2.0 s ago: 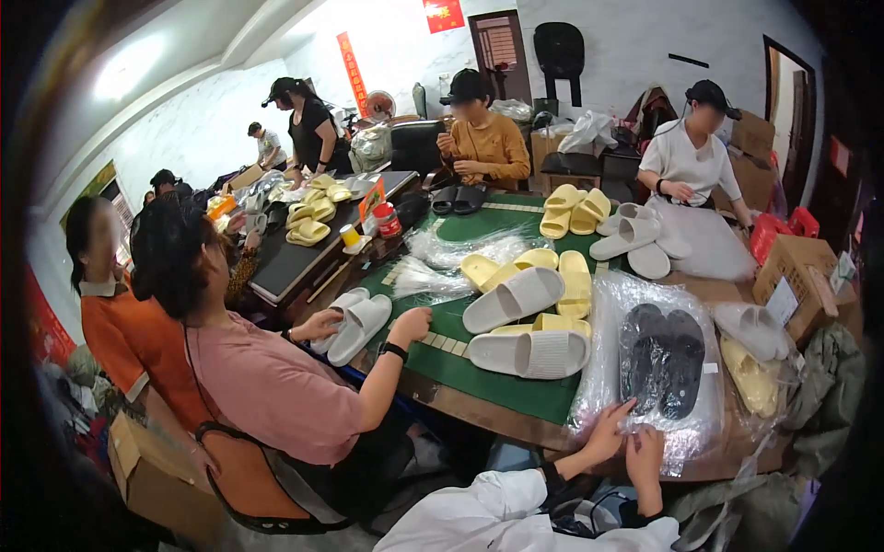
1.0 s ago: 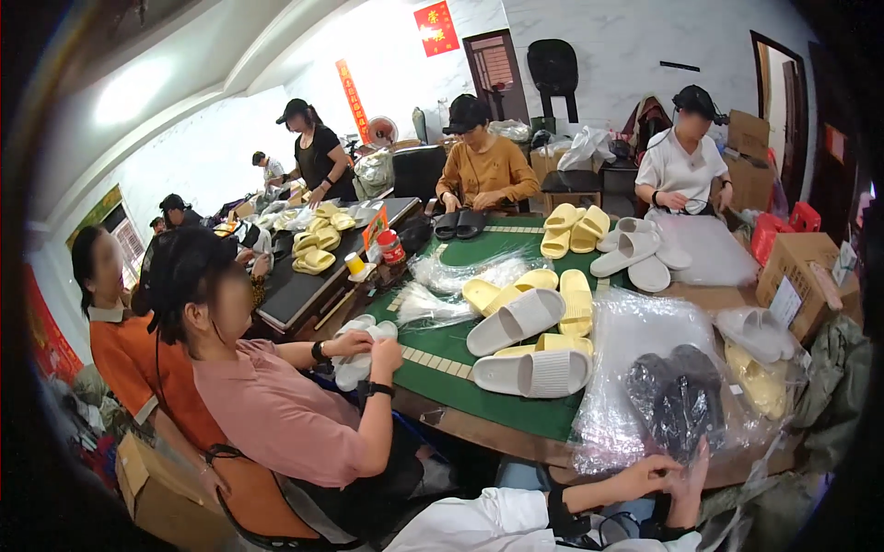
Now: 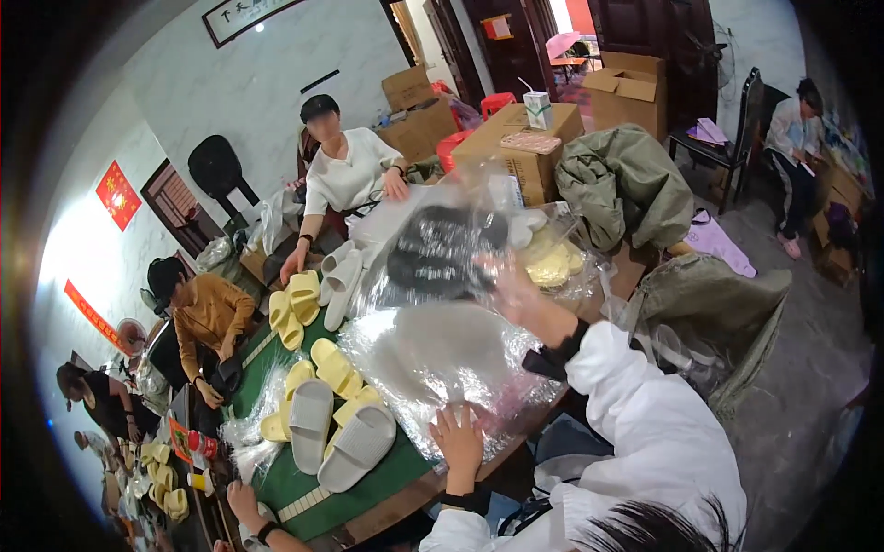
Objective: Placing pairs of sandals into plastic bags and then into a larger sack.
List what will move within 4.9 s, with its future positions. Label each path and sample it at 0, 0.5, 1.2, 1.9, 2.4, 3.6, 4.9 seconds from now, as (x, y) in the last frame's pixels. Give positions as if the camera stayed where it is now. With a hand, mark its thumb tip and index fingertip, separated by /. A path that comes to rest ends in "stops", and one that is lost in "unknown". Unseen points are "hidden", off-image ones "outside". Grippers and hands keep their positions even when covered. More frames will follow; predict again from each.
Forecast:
black sandals in clear plastic bag: (442, 253) (487, 234) (473, 240) stops
pair of light gray sandals: (334, 439) (334, 439) (334, 439) (341, 428) (344, 377) (438, 364) (439, 360)
left hand: (485, 420)/(471, 401) (486, 421)/(474, 401) (490, 422)/(470, 402) (337, 416)/(317, 418) (322, 391)/(320, 387) (390, 343)/(390, 337) outside
right hand: (490, 260)/(491, 246) (504, 253)/(507, 249) (466, 396)/(454, 375) (464, 390)/(466, 384) stops

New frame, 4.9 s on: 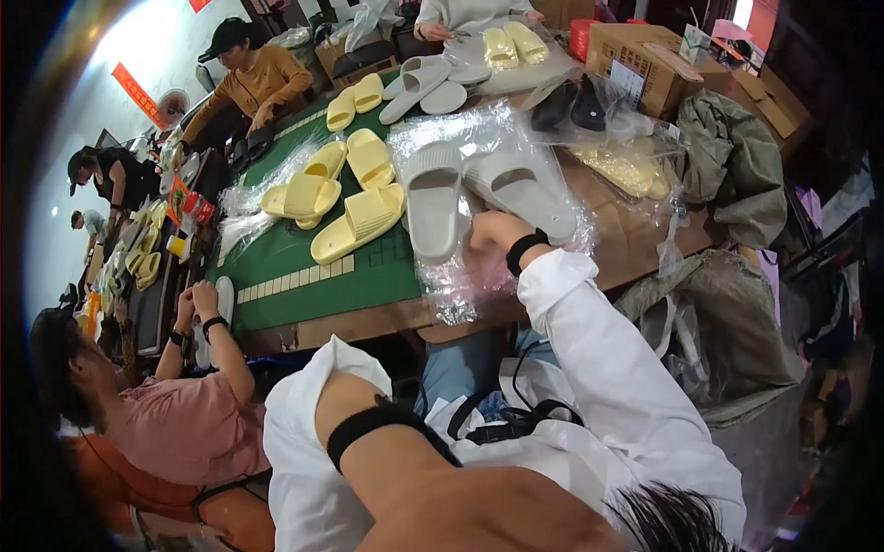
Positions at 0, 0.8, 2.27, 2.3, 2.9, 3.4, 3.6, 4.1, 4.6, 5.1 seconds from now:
pair of light gray sandals: (477, 197) (477, 197) (477, 197) (477, 197) (465, 197) (462, 200) (464, 178) (544, 305) (541, 259) (514, 211)
clear plastic bag: hidden hidden hidden hidden hidden hidden hidden (489, 186) (474, 187) (480, 206)
right hand: (478, 243)/(479, 237) (480, 243)/(478, 237) (483, 235)/(482, 231) (479, 240)/(480, 235) (472, 187)/(475, 172) (442, 197)/(455, 181) (481, 203)/(483, 179) (575, 308)/(561, 295) (542, 262)/(554, 254) (509, 215)/(521, 200)

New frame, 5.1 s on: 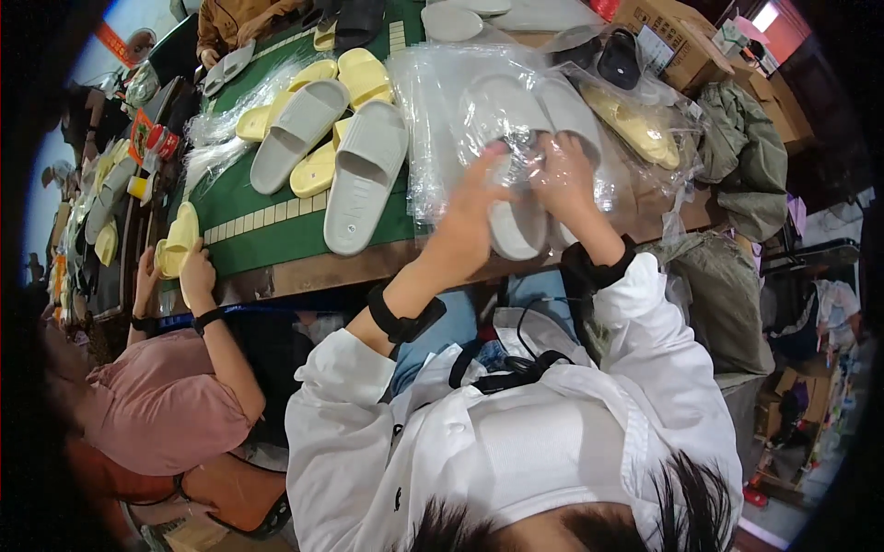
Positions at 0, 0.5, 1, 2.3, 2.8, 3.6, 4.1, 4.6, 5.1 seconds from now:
pair of light gray sandals: (532, 155) (523, 156) (531, 153) (500, 145) (512, 151) (554, 109) (614, 70) (653, 68) (636, 64)
clear plastic bag: (511, 145) (508, 155) (520, 163) (497, 154) (512, 158) (558, 118) (615, 76) (653, 70) (640, 64)
left hand: (473, 217)/(510, 175) (478, 225)/(462, 161) (528, 258)/(515, 219) (515, 243)/(522, 259) (534, 224)/(549, 236) (548, 293)/(561, 290) (492, 257)/(500, 254) (417, 221)/(427, 218) (403, 221)/(410, 214)
right hand: (531, 158)/(545, 145) (514, 144)/(529, 130) (519, 144)/(533, 128) (553, 208)/(560, 174) (551, 254)/(524, 250) (600, 169)/(591, 145) (636, 121)/(638, 114) (707, 106)/(700, 94) (666, 86)/(647, 78)

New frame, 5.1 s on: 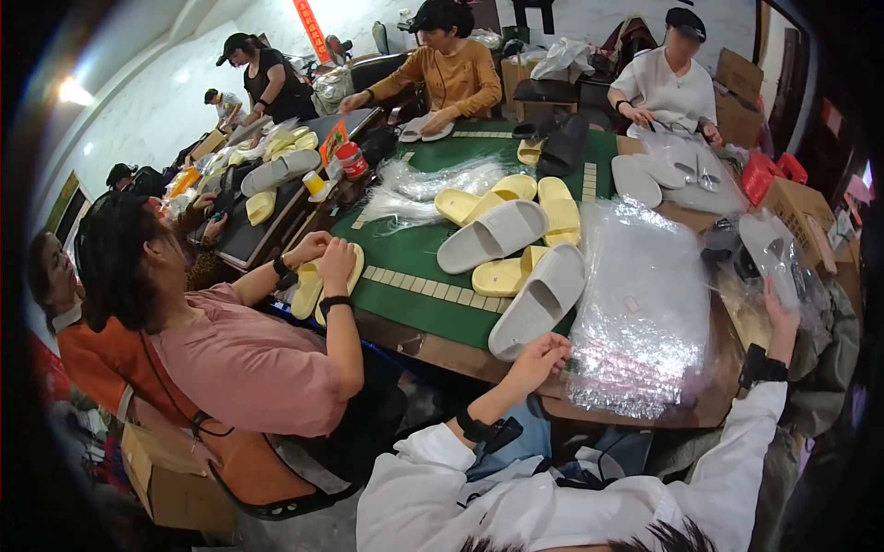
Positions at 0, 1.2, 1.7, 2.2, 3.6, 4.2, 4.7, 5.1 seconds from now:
pair of light gray sandals: (515, 269) (521, 253) (664, 273) (659, 309) (645, 296) (675, 282) (706, 343) (647, 437)
left hand: (562, 349)/(569, 345) (526, 252)/(527, 229) (647, 269)/(632, 218) (665, 407)/(685, 373) (605, 387)/(618, 364) (607, 374)/(619, 348) (610, 377)/(617, 348) (607, 363)/(620, 349)
right hand: (790, 286)/(778, 275) (607, 388)/(612, 365) (613, 390)/(615, 370) (691, 352)/(674, 350) (624, 288)/(642, 272) (673, 277)/(692, 262) (718, 359)/(721, 328) (665, 468)/(669, 434)

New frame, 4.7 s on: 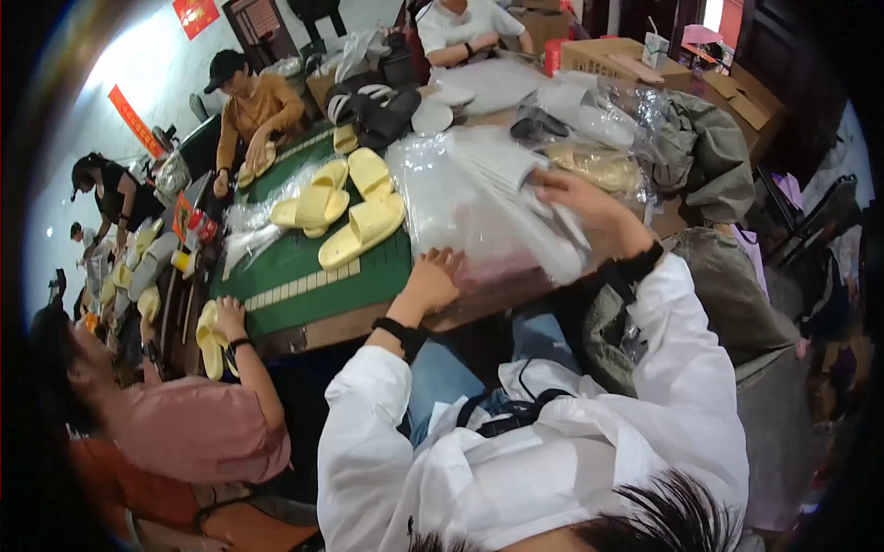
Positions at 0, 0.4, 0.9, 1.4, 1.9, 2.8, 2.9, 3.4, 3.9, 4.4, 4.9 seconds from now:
pair of light gray sandals: (522, 193) (528, 302) (522, 331) (522, 267) (531, 244) (483, 187) (476, 194) (476, 197) (707, 202) (726, 332) (675, 327)
clear plastic bag: (467, 207) (467, 207) (469, 204) (466, 176) (460, 201) (478, 190) (471, 194) (495, 197) (715, 210) (727, 330) (674, 325)
left hand: (469, 281)/(461, 254) (461, 271)/(464, 254) (457, 250)/(455, 248) (443, 220)/(448, 211) (491, 236)/(490, 230) (486, 246)/(479, 236) (482, 254)/(480, 239) (470, 250)/(470, 237) (604, 305)/(612, 274) (590, 332)/(584, 328) (597, 321)/(598, 322)
right hand: (538, 195)/(530, 175) (566, 315)/(546, 286) (570, 335)/(544, 319) (551, 268)/(548, 260) (543, 243)/(540, 226) (469, 196)/(480, 170) (465, 205)/(469, 179) (507, 276)/(504, 225) (707, 271)/(714, 253) (719, 331)/(738, 324) (631, 355)/(657, 325)

